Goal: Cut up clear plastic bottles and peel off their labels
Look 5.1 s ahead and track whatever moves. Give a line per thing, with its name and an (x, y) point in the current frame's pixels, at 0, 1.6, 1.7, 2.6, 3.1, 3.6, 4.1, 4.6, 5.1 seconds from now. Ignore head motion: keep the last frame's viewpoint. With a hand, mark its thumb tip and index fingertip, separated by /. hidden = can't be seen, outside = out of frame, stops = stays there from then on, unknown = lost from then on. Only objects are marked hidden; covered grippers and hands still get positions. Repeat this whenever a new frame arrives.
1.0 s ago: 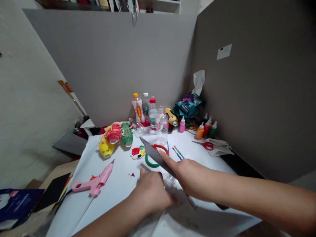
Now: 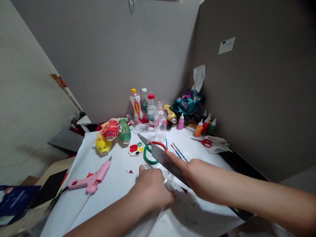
hand saw with black handle: (187, 179) hidden hidden (177, 168) (175, 167) (185, 176) (195, 185) (206, 195) (191, 185)

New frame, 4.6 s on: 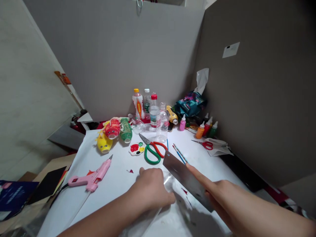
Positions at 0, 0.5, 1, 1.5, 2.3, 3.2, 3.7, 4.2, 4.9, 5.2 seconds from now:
hand saw with black handle: (206, 196) (191, 183) (175, 168) (175, 169) (185, 176) (200, 164) (204, 159) stops
clear uncapped plastic bottle: (152, 204) (150, 206) (150, 206) (151, 207) (150, 203) (159, 191) (161, 180) (162, 175) stops
left hand: (171, 195)/(161, 185) (171, 197)/(161, 187) (171, 196)/(160, 185) (171, 192)/(162, 186) (170, 195)/(160, 185) (178, 187)/(163, 175) (175, 183)/(165, 172) (172, 184)/(165, 169) (174, 183)/(166, 172) (173, 182)/(164, 172)
right hand: (210, 203)/(185, 164) (198, 188)/(176, 156) (186, 179)/(162, 148) (187, 181)/(162, 149) (191, 181)/(169, 152) (199, 168)/(193, 157) (171, 170)/(172, 162) (180, 168)/(176, 150) (180, 166)/(177, 150) (182, 169)/(176, 150)

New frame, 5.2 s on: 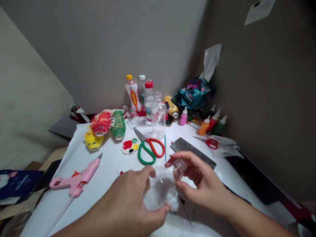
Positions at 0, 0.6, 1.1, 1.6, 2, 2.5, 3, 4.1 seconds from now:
hand saw with black handle: (206, 163) (206, 163) (206, 163) (206, 163) (206, 163) (206, 163) (206, 163) (219, 166)
clear uncapped plastic bottle: (154, 192) (154, 191) (150, 183) (148, 167) (152, 194) (156, 197) (155, 207) (150, 197)
left hand: (164, 203)/(155, 184) (165, 201)/(154, 180) (157, 192)/(158, 173) (145, 171)/(152, 150) (163, 215)/(156, 166) (165, 208)/(159, 182) (170, 222)/(159, 188) (161, 204)/(150, 192)
right hand: (177, 185)/(171, 159) (178, 183)/(171, 156) (173, 184)/(174, 167) (180, 184)/(177, 177) (175, 172)/(177, 165) (173, 165)/(182, 168) (166, 165)/(176, 172) (220, 177)/(213, 164)

